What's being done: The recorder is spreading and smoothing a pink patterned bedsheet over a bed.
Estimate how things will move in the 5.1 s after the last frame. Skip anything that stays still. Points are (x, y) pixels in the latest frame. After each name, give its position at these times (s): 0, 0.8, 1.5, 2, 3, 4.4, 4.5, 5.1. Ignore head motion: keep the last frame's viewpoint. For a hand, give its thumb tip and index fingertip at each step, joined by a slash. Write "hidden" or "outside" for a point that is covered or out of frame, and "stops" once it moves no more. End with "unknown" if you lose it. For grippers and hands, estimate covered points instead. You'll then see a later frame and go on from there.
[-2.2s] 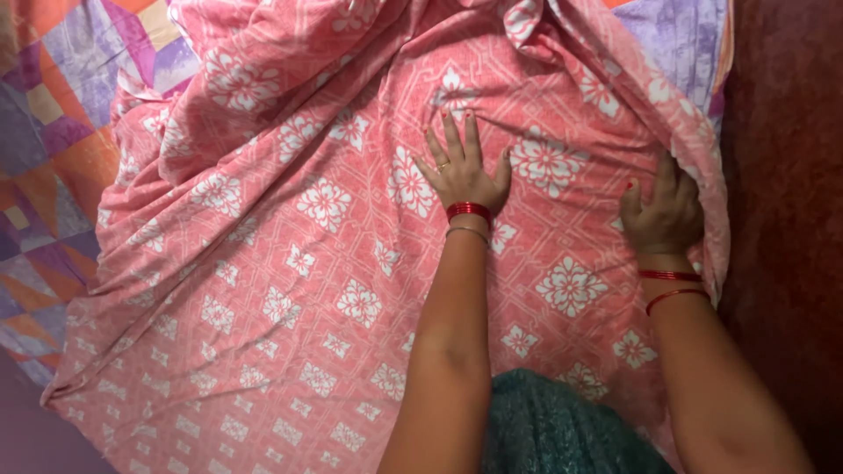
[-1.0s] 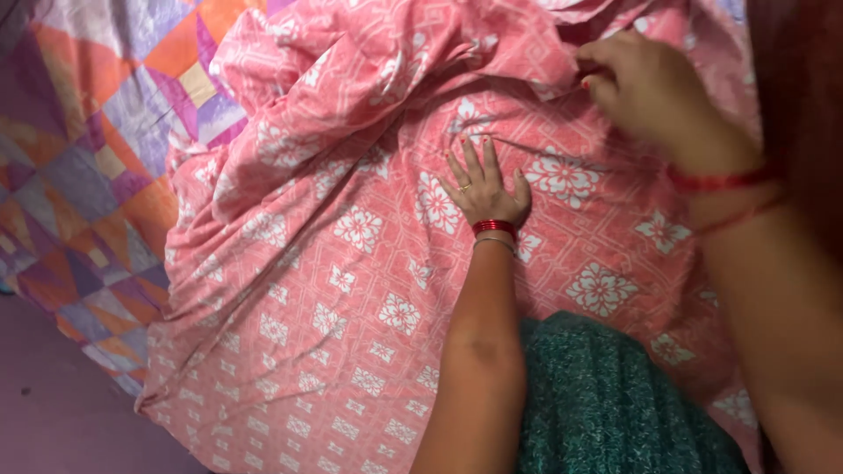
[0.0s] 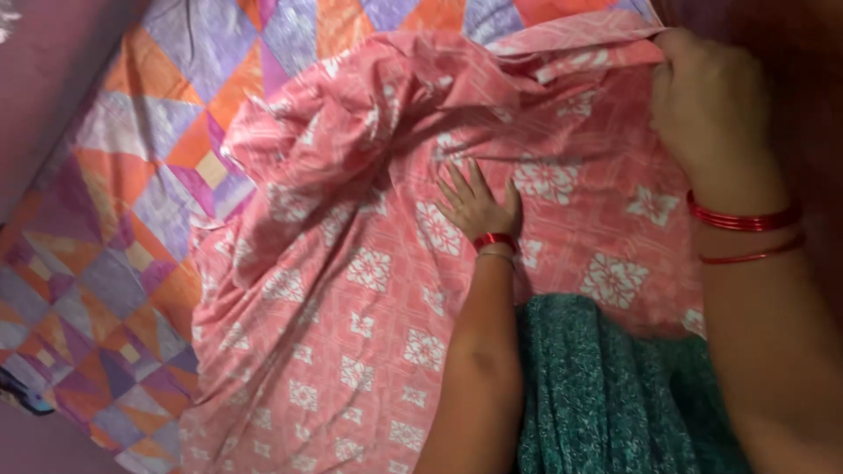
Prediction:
pink floral patterned bedsheet: (428, 248) (432, 292) (453, 282) (453, 281) (454, 261) (437, 248) (435, 249) (430, 239)
left hand: (509, 183)/(467, 161) (484, 186)/(481, 187) (665, 192)/(635, 147) (657, 195)/(628, 149) (702, 166)/(676, 113) (610, 143)/(592, 142) (612, 145)/(588, 145) (625, 150)/(654, 117)
right hand: (664, 70)/(660, 56) (677, 124)/(684, 119) (718, 190)/(722, 175) (703, 184)/(706, 175) (699, 263)/(710, 236) (652, 176)/(648, 157) (645, 170)/(649, 133) (646, 134)/(628, 115)

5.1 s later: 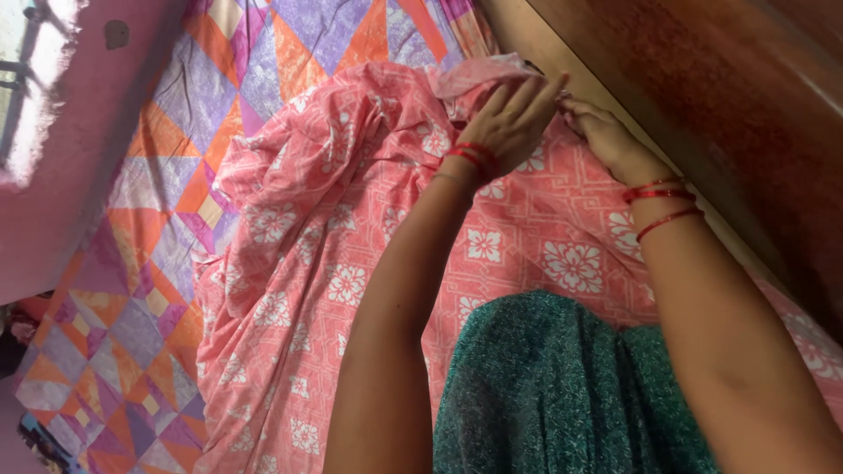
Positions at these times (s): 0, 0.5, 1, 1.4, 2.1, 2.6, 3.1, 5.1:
pink floral patterned bedsheet: (385, 242) (399, 255) (403, 256) (411, 269) (425, 285) (422, 288) (387, 268) hidden
left hand: (539, 126)/(554, 89) (575, 73)/(547, 88) (593, 125)/(597, 89) (653, 179)/(637, 127) (784, 328)/(762, 282) (762, 323)/(761, 262) (485, 214)/(442, 184) (423, 198)/(392, 187)
right hand: (575, 117)/(556, 104) (640, 191)/(657, 152) (634, 203)/(639, 179) (742, 287)/(739, 254) (809, 359)/(816, 345) outside (585, 271)/(586, 240) unknown

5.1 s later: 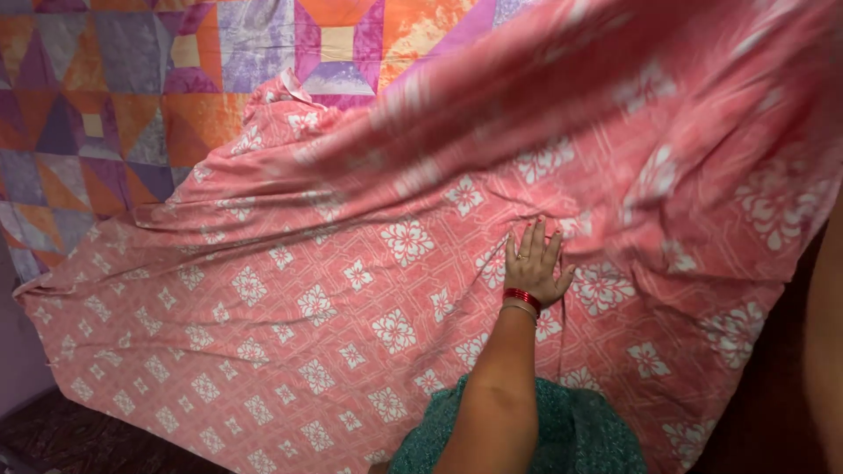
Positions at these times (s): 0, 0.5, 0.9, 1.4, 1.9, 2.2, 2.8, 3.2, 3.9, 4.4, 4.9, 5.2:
pink floral patterned bedsheet: hidden (471, 248) (468, 248) (464, 240) (468, 235) (446, 205) (473, 202) (471, 197) (485, 201) (515, 168) (505, 148) (486, 146)
left hand: (571, 266)/(556, 229) (566, 273)/(553, 237) (565, 271)/(553, 235) (557, 266)/(547, 236) (553, 251)/(537, 221) (531, 149)/(502, 122) (583, 140)/(581, 132) (651, 125)/(622, 96) (634, 122)/(612, 84) (636, 116)/(614, 83) (651, 93)/(626, 64) (668, 87)/(643, 50)

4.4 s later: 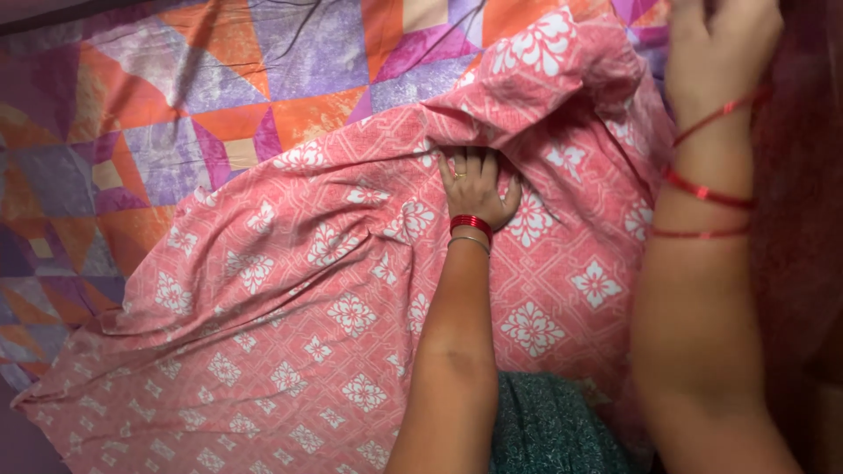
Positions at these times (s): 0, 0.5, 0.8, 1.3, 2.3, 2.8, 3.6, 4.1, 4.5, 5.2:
pink floral patterned bedsheet: (395, 270) (380, 248) (371, 241) (294, 161) (358, 249) (374, 233) (394, 213) (404, 191) (403, 191) (437, 198)
left hand: (515, 179)/(489, 151) (517, 164)/(491, 137) (533, 154)/(505, 121) (516, 168)/(494, 128) (505, 159)/(484, 117) (656, 165)/(669, 80) (712, 17)/outside unknown
right hand: (675, 0)/(672, 5) (488, 268)/(479, 257) (532, 130)/(554, 104) outside outside unknown

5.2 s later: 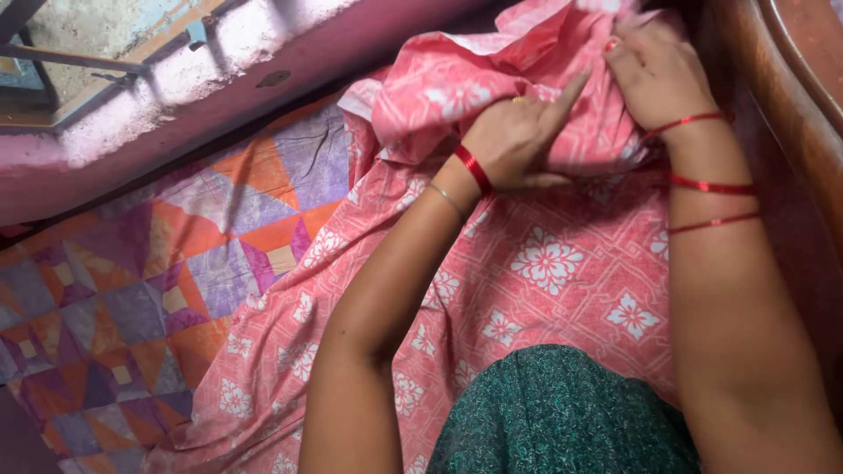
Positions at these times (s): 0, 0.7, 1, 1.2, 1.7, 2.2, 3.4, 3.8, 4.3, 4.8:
pink floral patterned bedsheet: (448, 303) (399, 273) (406, 278) (438, 297) (463, 346) (466, 344) (462, 323) (452, 321) (445, 323) (444, 317)
left hand: (563, 185)/(574, 72) (602, 40)/(573, 15) unknown
right hand: (610, 54)/(621, 28) (558, 149)/(581, 100) (554, 151)/(582, 105) (595, 146)/(594, 118) (734, 281)/(743, 256) (698, 267)/(719, 260) (686, 289)/(707, 274) (689, 253)/(697, 244) (687, 221)/(692, 205) (668, 135)/(689, 123)

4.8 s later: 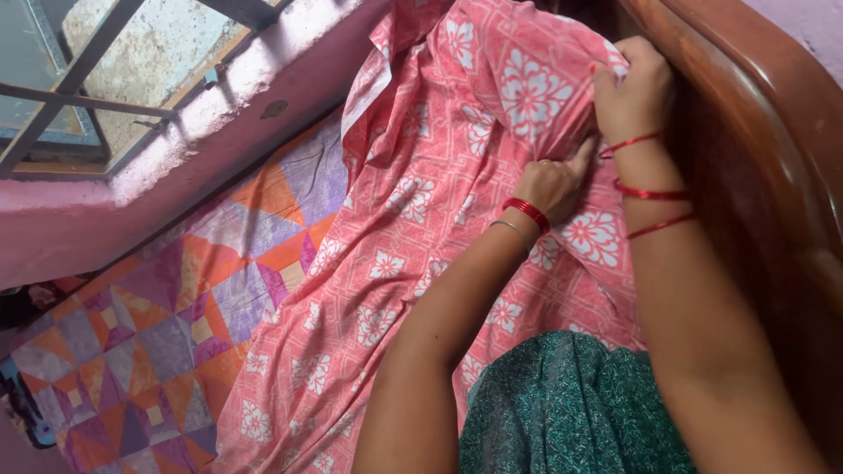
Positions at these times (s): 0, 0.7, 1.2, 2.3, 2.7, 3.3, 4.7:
pink floral patterned bedsheet: (415, 283) (466, 273) (486, 264) (399, 289) (423, 300) (407, 324) (338, 396)
left hand: (571, 174)/(576, 155) (546, 140)/(561, 95) (581, 64)/(566, 47) (556, 107)/(560, 60) (606, 241)/(645, 218) (652, 287)/(661, 256) (382, 337)/(363, 319)
right hand: (584, 78)/(601, 66) (577, 57)/(570, 41) (594, 67)/(598, 54) (575, 151)/(597, 107) (696, 379)/(708, 334) (672, 360)/(710, 322) (398, 308)/(391, 286)

